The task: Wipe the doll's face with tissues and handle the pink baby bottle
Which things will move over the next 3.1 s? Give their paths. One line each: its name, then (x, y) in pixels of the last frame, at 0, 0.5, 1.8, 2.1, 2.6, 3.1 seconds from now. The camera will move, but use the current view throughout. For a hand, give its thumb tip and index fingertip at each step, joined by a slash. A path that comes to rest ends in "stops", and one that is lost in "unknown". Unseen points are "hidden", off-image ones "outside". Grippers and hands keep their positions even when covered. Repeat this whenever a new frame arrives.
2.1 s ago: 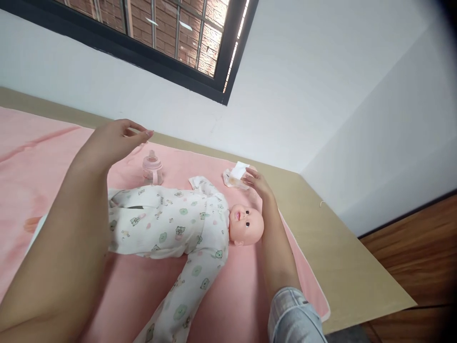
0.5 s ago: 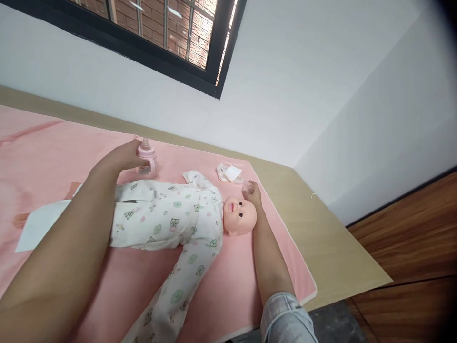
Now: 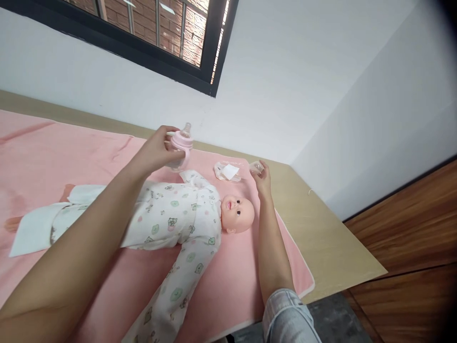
pink baby bottle: (180, 149) (214, 168) (256, 183) stops
clear bottle cap: (256, 168) (232, 155) (262, 174) stops
left hand: (184, 154)/(180, 132) (215, 177)/(218, 153) unknown
right hand: (251, 170)/(259, 161) (227, 162)/(238, 140) (255, 181)/(271, 168) (255, 179)/(271, 173) (256, 184)/(260, 175) (264, 194)/(269, 184)

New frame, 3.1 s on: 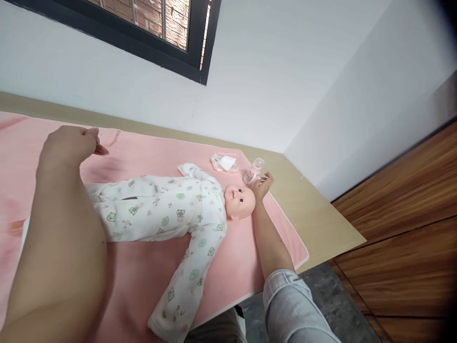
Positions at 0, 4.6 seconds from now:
right hand: (261, 182)/(265, 173) (255, 167)/(265, 155)

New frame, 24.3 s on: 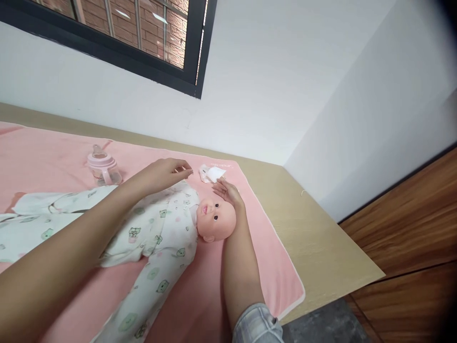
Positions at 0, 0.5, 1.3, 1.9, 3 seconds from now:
white tissue: (216, 174) (210, 176) (191, 181) (188, 182) (185, 173)
left hand: (193, 172)/(191, 175) (178, 161)/(181, 173) (187, 189)/(192, 184) (187, 190)/(190, 187) (188, 173)/(188, 175)

